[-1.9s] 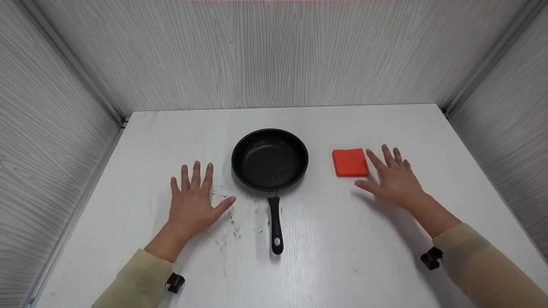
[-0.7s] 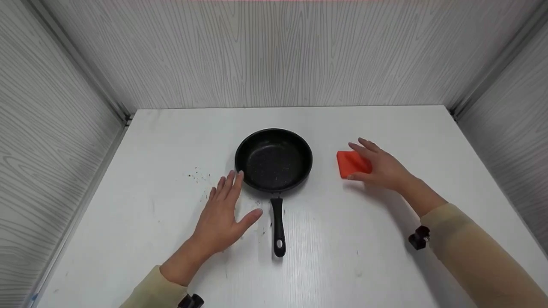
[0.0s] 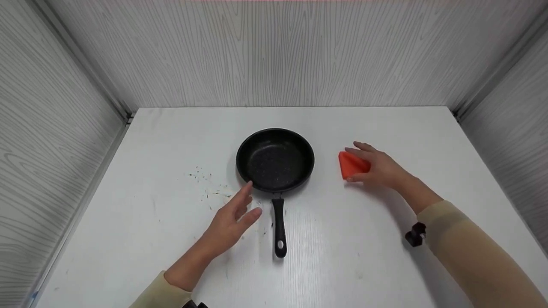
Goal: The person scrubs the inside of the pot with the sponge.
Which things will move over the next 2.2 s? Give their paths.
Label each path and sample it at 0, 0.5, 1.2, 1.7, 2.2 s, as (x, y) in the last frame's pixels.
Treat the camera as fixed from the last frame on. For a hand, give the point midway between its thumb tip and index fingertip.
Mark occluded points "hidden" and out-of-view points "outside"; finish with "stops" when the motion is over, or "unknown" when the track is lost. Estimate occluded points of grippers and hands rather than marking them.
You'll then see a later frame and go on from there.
left hand: (253, 191) (259, 194) (274, 198) (278, 199) (282, 200)

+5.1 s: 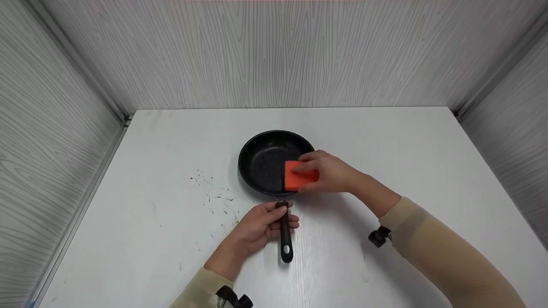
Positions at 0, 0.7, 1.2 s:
orange sponge: (301, 175) (299, 179) (291, 182)

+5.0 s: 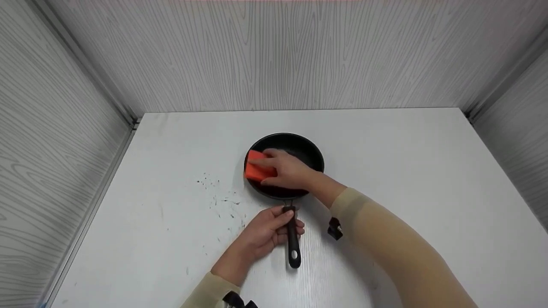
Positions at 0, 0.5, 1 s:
orange sponge: (262, 168) (265, 159) (267, 156)

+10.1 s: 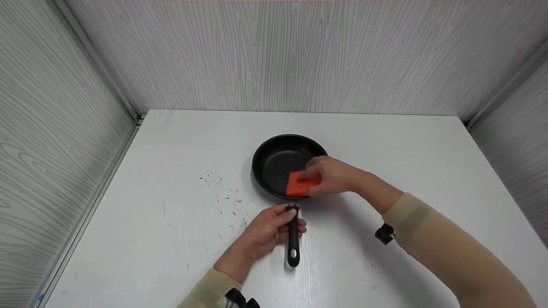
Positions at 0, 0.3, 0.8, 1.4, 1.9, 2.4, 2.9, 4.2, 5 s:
orange sponge: (303, 184) (301, 183) (296, 184) (287, 182) (282, 178) (279, 175) (276, 171) (279, 163) (287, 159)
right hand: (300, 181) (297, 181) (293, 181) (285, 179) (279, 177) (275, 175) (271, 171) (274, 164) (282, 160)

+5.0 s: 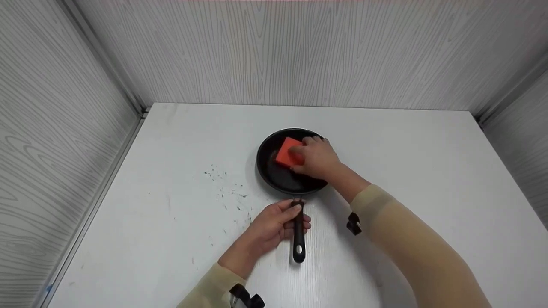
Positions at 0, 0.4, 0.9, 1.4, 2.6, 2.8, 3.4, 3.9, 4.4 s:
orange sponge: (292, 154) (298, 153) (301, 158) (304, 163) (302, 173) (301, 174) (293, 174) (287, 171) (284, 164)
right hand: (287, 155) (293, 155) (297, 158) (300, 163) (300, 176) (299, 176) (290, 176) (283, 173) (280, 166)

